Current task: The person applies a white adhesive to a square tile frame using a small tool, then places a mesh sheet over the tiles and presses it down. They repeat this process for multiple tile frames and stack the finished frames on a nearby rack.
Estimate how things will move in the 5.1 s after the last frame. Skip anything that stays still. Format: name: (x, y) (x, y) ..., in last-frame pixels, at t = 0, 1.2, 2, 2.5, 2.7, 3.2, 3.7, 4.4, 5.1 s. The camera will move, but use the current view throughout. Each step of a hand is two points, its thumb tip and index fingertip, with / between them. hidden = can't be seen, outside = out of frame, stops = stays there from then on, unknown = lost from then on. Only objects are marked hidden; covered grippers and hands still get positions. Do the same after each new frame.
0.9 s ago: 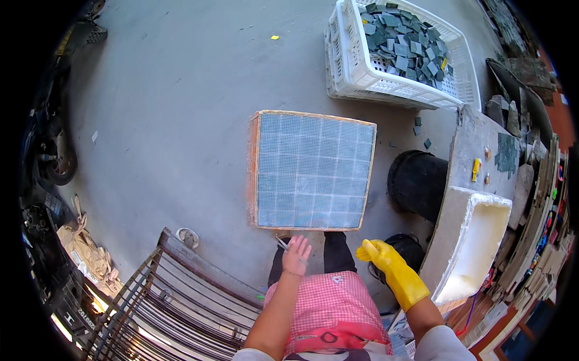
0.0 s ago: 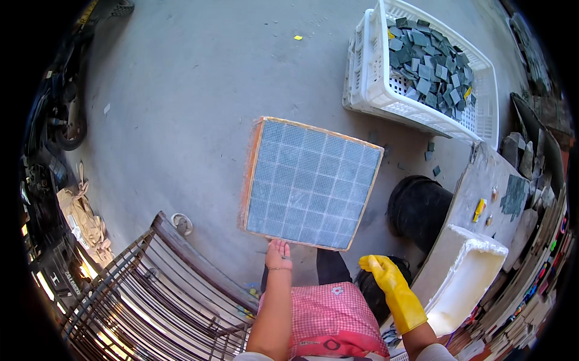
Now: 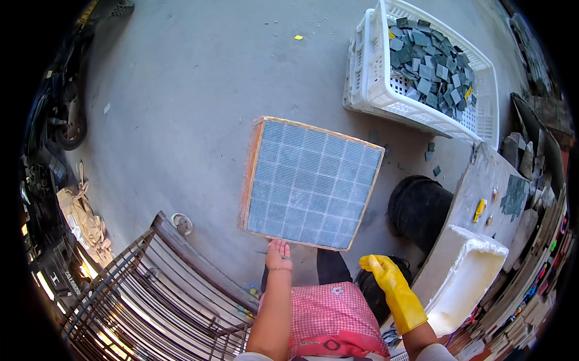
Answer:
square tile frame covered with mesh: (312, 184) (305, 198) outside outside outside outside outside outside hidden
small metal tweezers: (282, 255) hidden hidden hidden hidden hidden hidden hidden (168, 324)
left hand: (270, 241)/(275, 239) (281, 257)/(289, 246) outside outside outside outside outside outside (146, 322)/(165, 311)
right hand: (373, 259)/(369, 259) (417, 258)/(406, 257) (265, 293)/(281, 256) (230, 341)/(242, 299) (240, 351)/(258, 319) (242, 290)/(257, 266) (234, 295)/(247, 275) (262, 254)/(260, 223) (384, 276)/(385, 267)

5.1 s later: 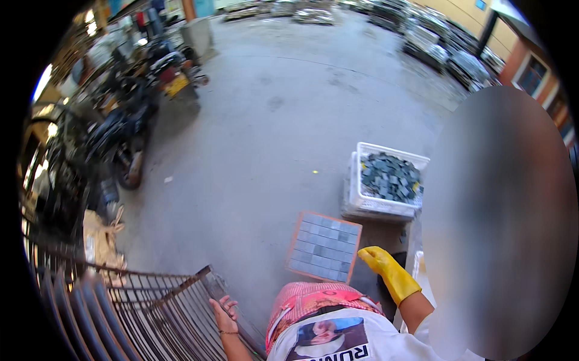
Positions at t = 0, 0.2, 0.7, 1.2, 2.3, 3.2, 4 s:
small metal tweezers: (225, 307) (239, 269) (380, 282) (415, 311) (422, 307) (425, 300) hidden
white mesh sheet: hidden hidden hidden (412, 305) (412, 305) (421, 315) (439, 287)
left hand: (209, 299)/(227, 298) (233, 265)/(244, 273) (379, 280)/(378, 283) (414, 310)/(410, 308) (421, 305)/(418, 304) (423, 297)/(421, 297) (301, 275)/(298, 279)
right hand: (362, 256)/(363, 258) (395, 281)/(392, 281) (418, 331)/(411, 326) (432, 345)/(425, 340) (436, 339)/(429, 334) (428, 330)/(431, 328) (441, 297)/(442, 292)

